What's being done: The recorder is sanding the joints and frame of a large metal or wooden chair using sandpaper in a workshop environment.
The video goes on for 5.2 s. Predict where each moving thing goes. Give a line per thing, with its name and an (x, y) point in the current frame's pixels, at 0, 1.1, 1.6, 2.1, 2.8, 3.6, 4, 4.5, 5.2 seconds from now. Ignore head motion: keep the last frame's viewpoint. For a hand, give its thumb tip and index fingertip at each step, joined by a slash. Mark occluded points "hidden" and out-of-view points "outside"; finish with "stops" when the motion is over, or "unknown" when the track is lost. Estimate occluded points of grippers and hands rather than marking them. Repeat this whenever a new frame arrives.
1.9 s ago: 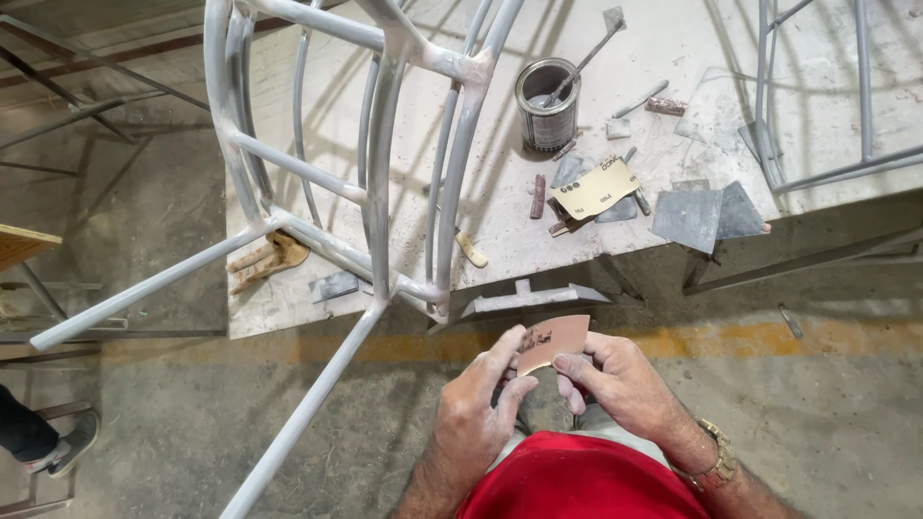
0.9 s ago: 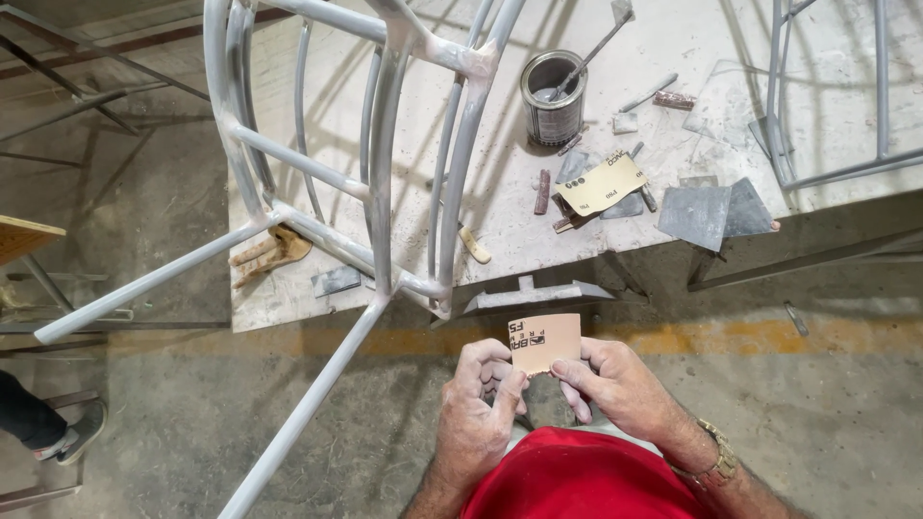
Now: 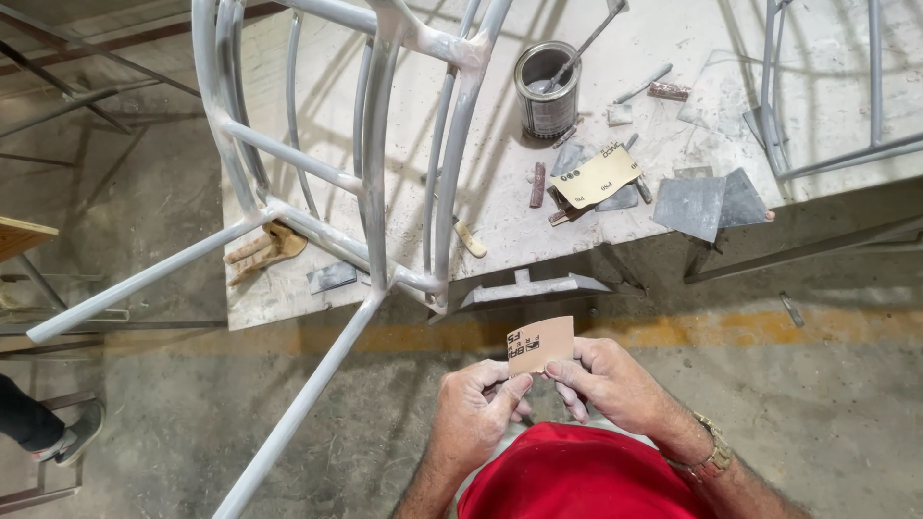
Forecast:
reddish-brown sandpaper piece with printed tan back: (541, 346) (536, 346) (538, 343) (540, 340) (512, 326) (523, 322) stops
left hand: (526, 379)/(532, 375) (523, 371)/(529, 366) (521, 367)/(531, 368) (523, 361)/(533, 366) (507, 352)/(515, 363) (524, 366)/(521, 358) (530, 363)/(528, 357) (527, 355)/(529, 348) (524, 355)/(504, 315)
right hand: (551, 365)/(550, 385) (545, 366)/(536, 368) (547, 363)/(536, 362) (541, 364)/(537, 369) (549, 365)/(547, 332) (561, 354)/(553, 346) (559, 349)/(552, 347) (556, 344)/(552, 346) (555, 342)/(556, 293)

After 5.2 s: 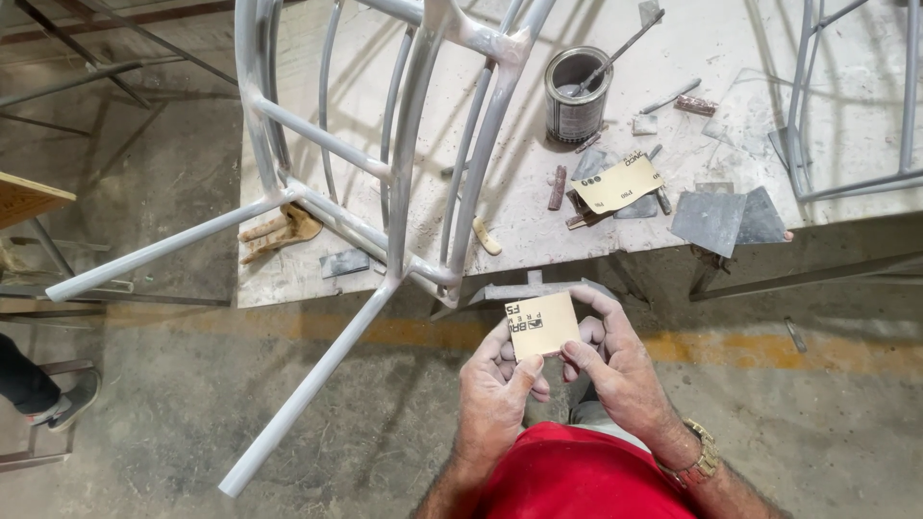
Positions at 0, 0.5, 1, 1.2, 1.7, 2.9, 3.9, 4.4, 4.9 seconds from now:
reddish-brown sandpaper piece with printed tan back: (542, 324) (549, 334) (546, 341) (544, 341) (536, 340) (465, 359) (480, 453) (380, 436) hidden
left hand: (536, 355)/(518, 314) (538, 355)/(539, 349) (533, 357)/(539, 354) (534, 355)/(539, 355) (523, 354)/(522, 355) (447, 367)/(442, 377) (463, 451)/(465, 459) (374, 428)/(377, 433) (356, 414)/(353, 429)
right hand: (568, 345)/(572, 296) (568, 344)/(560, 352) (556, 350)/(539, 345) (559, 348)/(539, 346) (549, 350)/(534, 351) (475, 367)/(464, 370) (495, 444)/(491, 460) (384, 436)/(386, 447) (355, 429)/(357, 431)

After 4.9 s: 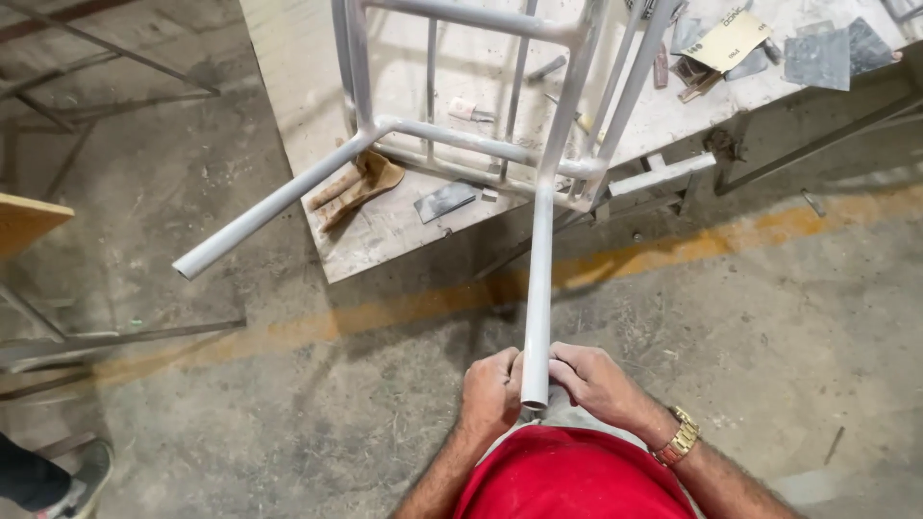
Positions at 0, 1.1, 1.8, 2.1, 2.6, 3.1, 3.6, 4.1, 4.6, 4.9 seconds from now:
reddish-brown sandpaper piece with printed tan back: hidden (528, 325) (485, 305) (504, 282) (535, 247) (536, 237) (539, 223) (539, 215) (541, 219) (537, 211)
left hand: (523, 353)/(518, 371) (523, 338)/(526, 332) (510, 316)/(505, 321) (526, 291)/(508, 293) (471, 149)/(455, 148) (469, 148)/(433, 169) (464, 150)/(430, 169) (466, 147)/(436, 164) stops
right hand: (546, 360)/(538, 365) (540, 351)/(533, 356) (502, 340)/(489, 340) (512, 310)/(509, 308) (532, 259)/(528, 262) (533, 246)/(530, 247) (535, 223)/(537, 234) (536, 217)/(541, 226) (537, 223)/(543, 228) (529, 219)/(536, 216)

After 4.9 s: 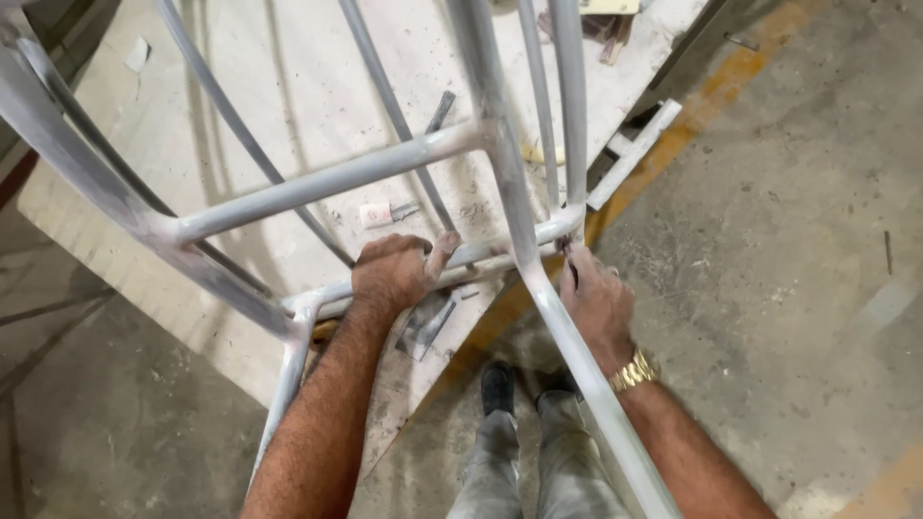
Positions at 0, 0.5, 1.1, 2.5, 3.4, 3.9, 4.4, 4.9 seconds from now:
reddish-brown sandpaper piece with printed tan back: (567, 252) (567, 260) (569, 253) (573, 275) (566, 256) stops
left hand: (457, 239)/(428, 259) (457, 241)/(428, 272) (455, 241)/(429, 259) (452, 241)/(425, 276) stops
right hand: (565, 266)/(569, 258) (568, 271)/(573, 269) (570, 268)/(570, 254) (580, 295)/(584, 293) (565, 272)/(570, 270) (566, 266)/(569, 265) (568, 266)/(575, 268) (566, 266)/(569, 254)

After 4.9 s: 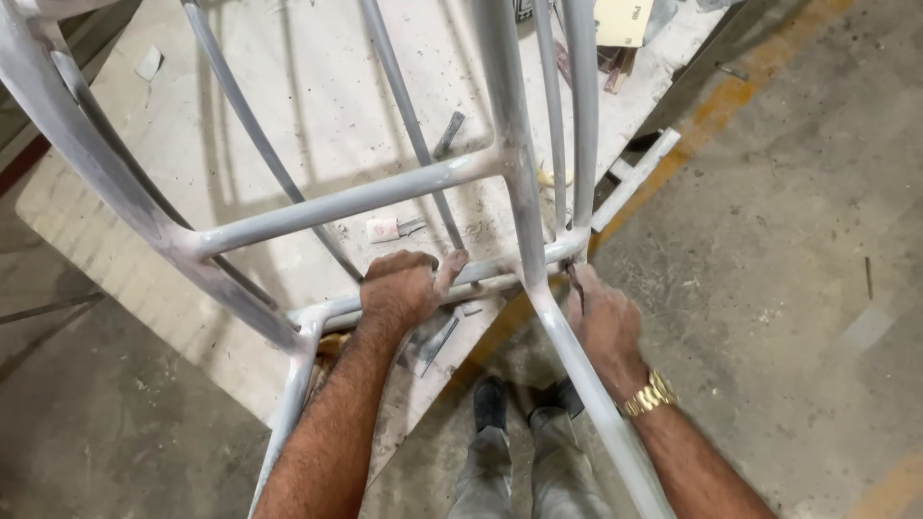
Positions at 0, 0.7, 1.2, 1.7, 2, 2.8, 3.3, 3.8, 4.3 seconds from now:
reddish-brown sandpaper piece with printed tan back: (573, 272) (586, 270) (576, 274) (574, 274) (574, 275) (572, 272) (576, 282) (586, 307) (577, 283)
right hand: (571, 284)/(573, 273) (594, 290)/(602, 282) (572, 283)/(575, 275) (574, 286)/(577, 276) (574, 290)/(579, 284) (571, 291)/(576, 288) (574, 299)/(581, 293) (589, 328)/(599, 320) (573, 279)/(576, 269)

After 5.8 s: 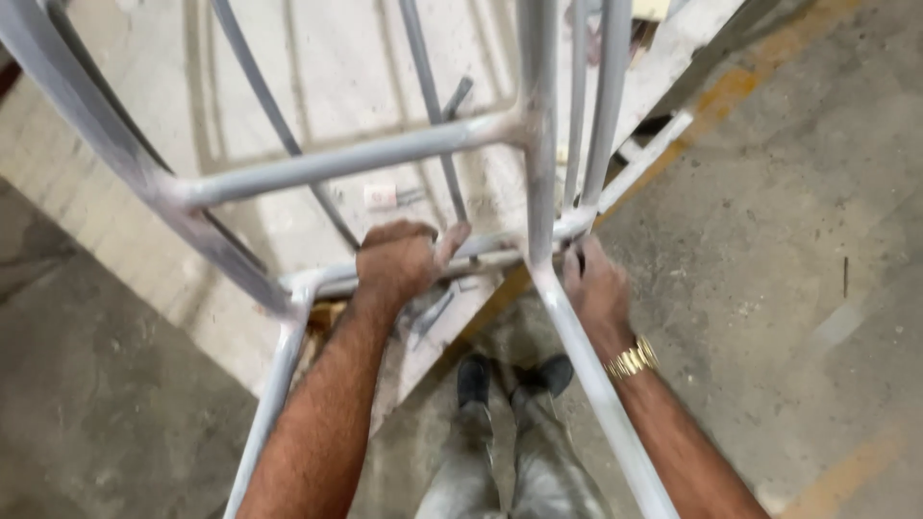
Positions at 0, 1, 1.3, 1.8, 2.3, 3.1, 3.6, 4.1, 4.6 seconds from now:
reddish-brown sandpaper piece with printed tan back: (577, 251) (568, 259) (570, 258) (577, 253) (579, 250) (572, 243) (563, 254) (560, 268) (574, 273)
left hand: (469, 234)/(438, 257) (466, 240)/(431, 267) (462, 242)/(428, 263) (463, 239)/(428, 269) (468, 237)/(434, 261) (460, 235)/(424, 256) (456, 233)/(421, 251) (455, 233)/(421, 247) (455, 240)/(418, 261)
right hand: (573, 262)/(579, 261) (570, 265)/(574, 280) (576, 253)/(576, 268) (578, 247)/(583, 258) (578, 249)/(583, 255) (580, 260)/(583, 270) (559, 261)/(566, 267) (563, 289)/(569, 297) (577, 293)/(579, 294)

